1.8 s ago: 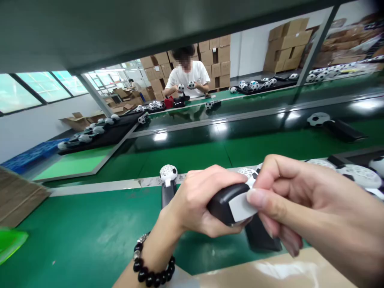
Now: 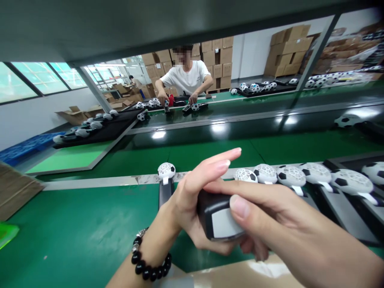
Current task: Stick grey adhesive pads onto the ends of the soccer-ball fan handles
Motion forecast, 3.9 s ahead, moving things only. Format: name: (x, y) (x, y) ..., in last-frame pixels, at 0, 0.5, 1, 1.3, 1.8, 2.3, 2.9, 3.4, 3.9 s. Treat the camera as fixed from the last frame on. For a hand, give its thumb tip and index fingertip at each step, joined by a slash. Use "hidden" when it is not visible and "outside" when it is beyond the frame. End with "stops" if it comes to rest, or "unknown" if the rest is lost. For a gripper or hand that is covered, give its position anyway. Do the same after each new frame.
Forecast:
soccer-ball fan with black handle: (217, 213) (219, 186) (200, 170) stops
soccer-ball fan with black handle: (166, 182) (166, 182) (175, 190) (190, 206) (185, 150) (177, 155) (181, 152) (183, 166) (210, 193)
grey adhesive pad: (227, 222) (229, 191) hidden hidden hidden hidden hidden hidden hidden
grey adhesive pad: hidden hidden hidden hidden hidden hidden hidden (207, 252) (226, 198)
right hand: (220, 204)/(192, 199) (214, 195)/(201, 178) (207, 243)/(207, 243) (206, 213)/(179, 200) (208, 235)/(208, 211) outside outside (203, 256)/(226, 260) (220, 199)/(242, 203)

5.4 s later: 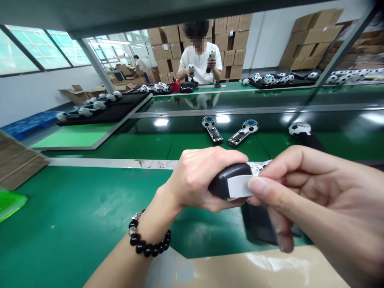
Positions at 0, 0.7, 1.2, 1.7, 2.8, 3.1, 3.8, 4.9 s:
soccer-ball fan with black handle: (233, 181) (229, 181) (217, 187) (210, 178) (211, 130) (213, 134) (289, 144) (289, 144)
soccer-ball fan with black handle: (212, 130) (212, 130) (212, 130) (212, 130) (212, 130) (305, 100) (265, 116) (193, 131)
soccer-ball fan with black handle: (243, 133) (243, 133) (243, 133) (243, 133) (291, 127) (280, 121) (260, 134) (210, 213)
grey adhesive pad: (240, 186) (238, 186) (223, 194) (221, 179) hidden hidden hidden hidden
left hand: (269, 209)/(247, 168) (259, 202)/(249, 169) (251, 213)/(230, 147) (245, 202)/(241, 139) (221, 150)/(225, 146) (221, 152)/(221, 150) (234, 138)/(231, 142) (175, 123)/(191, 128)
right hand: (236, 185)/(259, 191) (238, 176)/(251, 181) (196, 198)/(194, 177) (227, 163)/(201, 171) (270, 137)/(273, 133) (259, 133)/(265, 129) (257, 125)/(250, 133) (206, 261)/(194, 249)

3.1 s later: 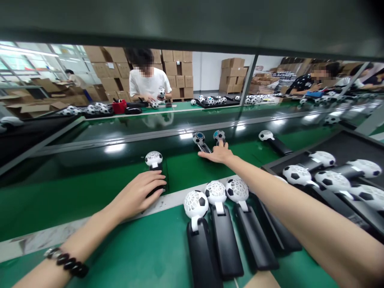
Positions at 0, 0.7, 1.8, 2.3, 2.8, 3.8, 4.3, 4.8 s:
soccer-ball fan with black handle: (156, 168) (222, 169) stops
soccer-ball fan with black handle: (202, 143) (152, 176) (111, 180) (166, 191) (138, 160) (153, 177) (106, 197) (149, 237)
soccer-ball fan with black handle: (219, 141) (196, 164) outside stops
left hand: (163, 191)/(167, 185) (157, 185)/(167, 181) (49, 189)/(85, 189) (105, 214)/(121, 260) (13, 268)/(92, 202) (109, 254)/(94, 221) (88, 234)/(68, 222) outside/(88, 278)
right hand: (206, 154)/(211, 149) (192, 154)/(190, 163) outside unknown

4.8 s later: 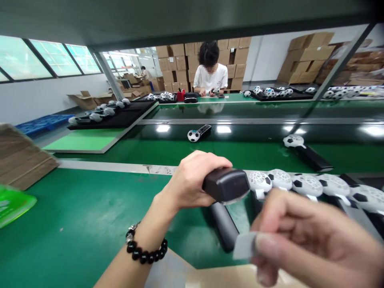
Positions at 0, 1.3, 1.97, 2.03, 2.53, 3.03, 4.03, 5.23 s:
soccer-ball fan with black handle: (223, 184) (237, 199) (238, 199) (238, 199) (231, 203) (230, 190) (203, 148) (203, 148)
soccer-ball fan with black handle: (199, 133) (199, 133) (199, 133) (199, 133) (199, 133) (199, 133) (251, 128) (177, 143)
grey adhesive pad: (246, 246) (256, 207) (256, 207) (255, 207) (240, 211) (239, 193) hidden hidden
left hand: (227, 185)/(231, 173) (231, 191)/(245, 183) (234, 192)/(247, 185) (235, 192)/(247, 185) (247, 210)/(244, 172) (237, 197)/(238, 142) (215, 153)/(208, 148) (169, 126)/(186, 142)
right hand: (245, 223)/(268, 234) (254, 207)/(271, 212) (254, 206)/(271, 209) (255, 205)/(270, 209) (265, 178)/(260, 191) (240, 175)/(223, 179) (242, 130)/(245, 126) unknown

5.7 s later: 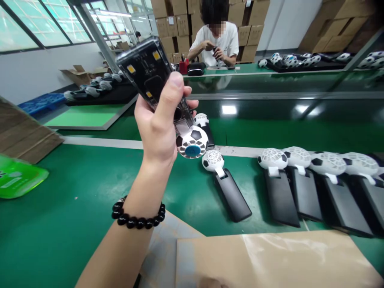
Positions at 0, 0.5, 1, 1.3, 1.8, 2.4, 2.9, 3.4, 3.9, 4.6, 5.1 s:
soccer-ball fan with black handle: (165, 96) (181, 129) (155, 112) (180, 118) (238, 151) (243, 154) (243, 157) (243, 157) (244, 158) (252, 165) hidden
grey adhesive pad: hidden (203, 236) (192, 142) (228, 109) (266, 152) (265, 157) (264, 162) (265, 161) (267, 161) (261, 175) (253, 173)
left hand: (185, 65)/(182, 81) (195, 103)/(187, 112) (165, 85)/(164, 99) (204, 110)/(189, 106) (255, 168)/(246, 139) (260, 174)/(250, 142) (258, 172)/(250, 144) (256, 170)/(251, 144) (256, 169)/(252, 143) (255, 171)/(257, 145) (241, 187)/(239, 116)

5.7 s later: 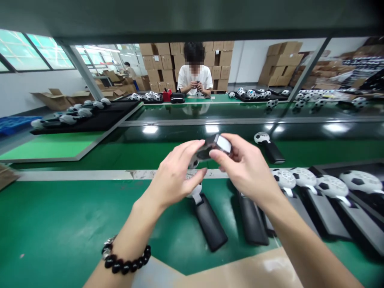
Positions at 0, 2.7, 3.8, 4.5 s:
soccer-ball fan with black handle: (207, 217) (182, 170) (206, 199) (206, 199)
soccer-ball fan with black handle: (210, 150) (244, 146) stops
grey adhesive pad: hidden (219, 231) (217, 204) (217, 203)
left hand: (204, 168)/(204, 142) (199, 185)/(198, 166) (209, 208)/(218, 188) (212, 209)/(218, 188)
right hand: (211, 152)/(211, 143) (217, 214)/(243, 222) (214, 200)/(233, 208) (215, 199)/(232, 208)

